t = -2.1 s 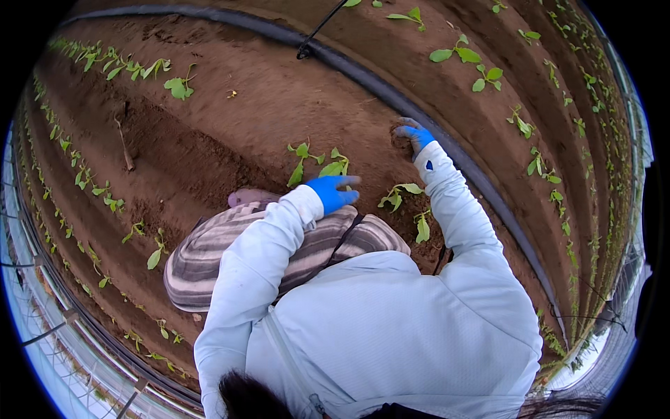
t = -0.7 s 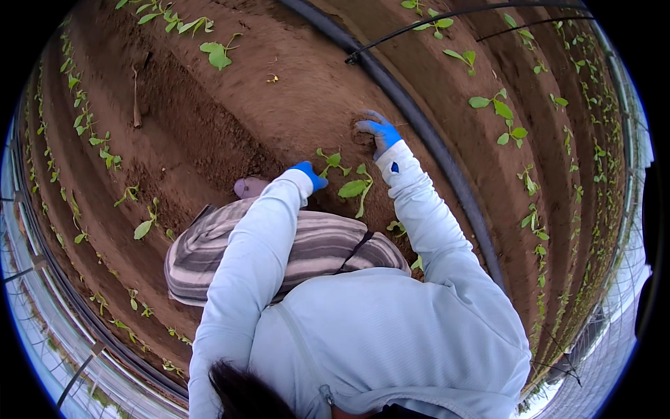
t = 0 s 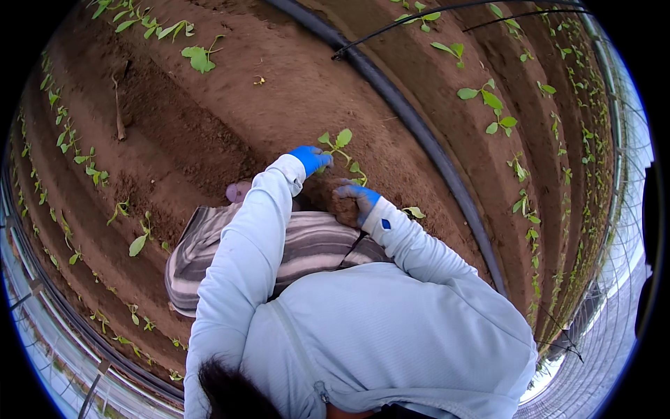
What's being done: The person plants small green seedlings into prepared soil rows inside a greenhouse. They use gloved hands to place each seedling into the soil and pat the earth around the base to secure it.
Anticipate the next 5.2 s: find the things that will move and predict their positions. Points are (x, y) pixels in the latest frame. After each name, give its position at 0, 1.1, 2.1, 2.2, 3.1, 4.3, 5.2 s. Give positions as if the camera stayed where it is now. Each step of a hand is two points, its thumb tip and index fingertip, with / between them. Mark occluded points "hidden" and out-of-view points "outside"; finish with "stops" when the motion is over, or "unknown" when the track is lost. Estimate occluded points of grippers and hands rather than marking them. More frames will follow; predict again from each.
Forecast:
left hand: (332, 161)/(324, 163) (313, 150)/(308, 151) (317, 156)/(312, 152) (313, 158)/(306, 152) (324, 156)/(323, 142) (276, 158)/(273, 143) (290, 167)/(279, 157)
right hand: (337, 189)/(331, 177) (338, 162)/(344, 148) (345, 165)/(362, 142) (348, 162)/(366, 135) (338, 162)/(349, 128) (371, 145)/(366, 133) (370, 167)/(377, 168)

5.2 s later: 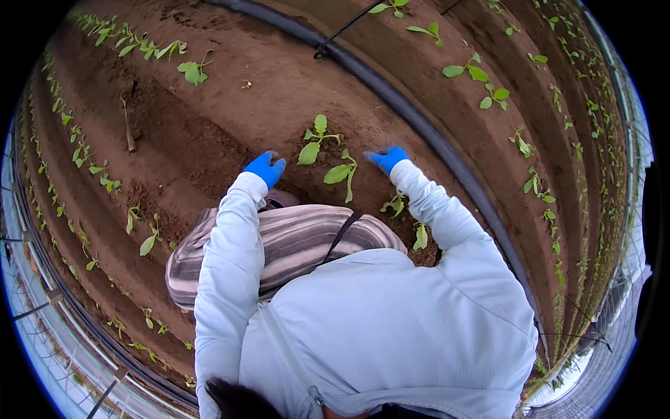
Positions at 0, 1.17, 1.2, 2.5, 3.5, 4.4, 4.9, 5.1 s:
left hand: (283, 162)/(274, 155) (291, 156)/(276, 148) (289, 154)/(274, 146) (245, 211)/(248, 209) (246, 216)/(250, 212) (241, 218)/(244, 212) stops
right hand: (363, 156)/(373, 158) (375, 195)/(376, 189) (375, 195)/(377, 189) (241, 141)/(243, 141) (146, 119)/(140, 106) (238, 197)/(224, 198) (213, 161)/(199, 158) (218, 166)/(214, 165)

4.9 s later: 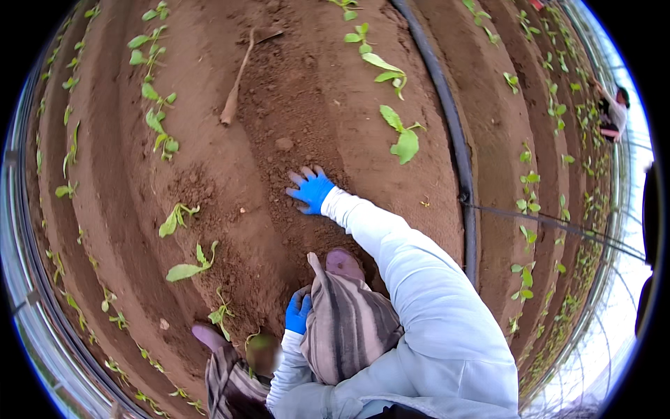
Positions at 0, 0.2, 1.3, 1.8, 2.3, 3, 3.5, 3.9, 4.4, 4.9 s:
green seedling with a broad leaf: (403, 136) (403, 136) (403, 136) (403, 136) (403, 136) (415, 138) (422, 144) (422, 146) (414, 145) (427, 150)
left hand: (307, 295)/(309, 287) (305, 289)/(308, 281) (351, 215)/(353, 206) (364, 191)/(381, 194) (329, 181)/(349, 178) (344, 125)/(365, 124) (409, 131)/(418, 115) (400, 152)/(405, 116) (404, 153)/(412, 118) (411, 157)/(418, 121)
right hand: (301, 207)/(288, 192) (301, 214)/(295, 209) (409, 138)/(414, 129) (411, 180)/(414, 165) (366, 201)/(371, 179) (432, 152)/(427, 146) (444, 158)/(435, 151) (442, 159)/(433, 151) (439, 152)/(431, 141) (450, 145)/(430, 140)

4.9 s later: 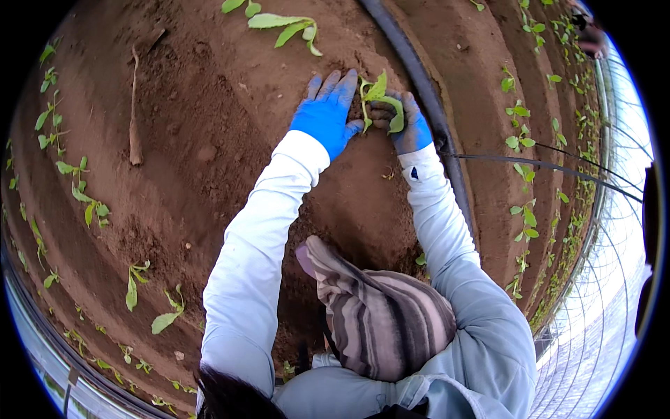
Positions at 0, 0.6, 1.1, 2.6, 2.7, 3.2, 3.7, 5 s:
green seedling with a broad leaf: (379, 102) (370, 112) stops
green seedling with a long leaf: (289, 28) (289, 28) (289, 28) (289, 28) (289, 28) (289, 28) (289, 28) (312, 37)
left hand: (357, 120)/(352, 72) (298, 241)/(270, 232) (282, 225)/(274, 233) (247, 206)/(248, 198) (246, 209)/(251, 201) (229, 186)/(236, 173) (211, 200)/(219, 172) (197, 140)/(211, 126)
right hand: (405, 92)/(378, 89) (396, 165)/(390, 132) (299, 220)/(304, 197) (254, 204)/(246, 193) (255, 211)/(247, 198) (224, 204)/(222, 175) (216, 187)/(212, 161) (319, 32)/(309, 22)

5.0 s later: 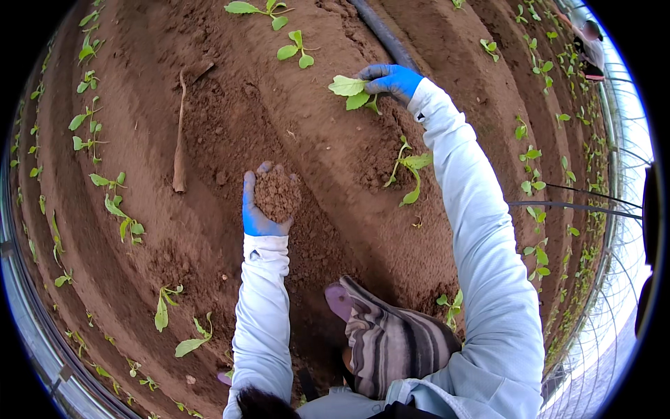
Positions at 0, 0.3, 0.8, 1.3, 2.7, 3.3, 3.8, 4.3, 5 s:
green seedling with a long leaf: (355, 92) (350, 79) (339, 82) (339, 82) (361, 96) (358, 95) (346, 87) (352, 88) (359, 95)
left hand: (246, 178)/(261, 167) (247, 158)/(265, 144) (248, 228)/(249, 204) (245, 239)/(257, 226) (370, 135)/(362, 106) (370, 138)/(360, 106) (341, 117)/(340, 98) (349, 114)/(342, 95) (362, 123)/(351, 97)
right hand: (365, 90)/(354, 79) (365, 81)/(362, 64) (250, 249)/(232, 224) (247, 238)/(244, 234) (358, 48)/(355, 43) (337, 73)/(330, 71) (358, 67)/(352, 65) (358, 48)/(342, 69) (380, 48)/(354, 69)

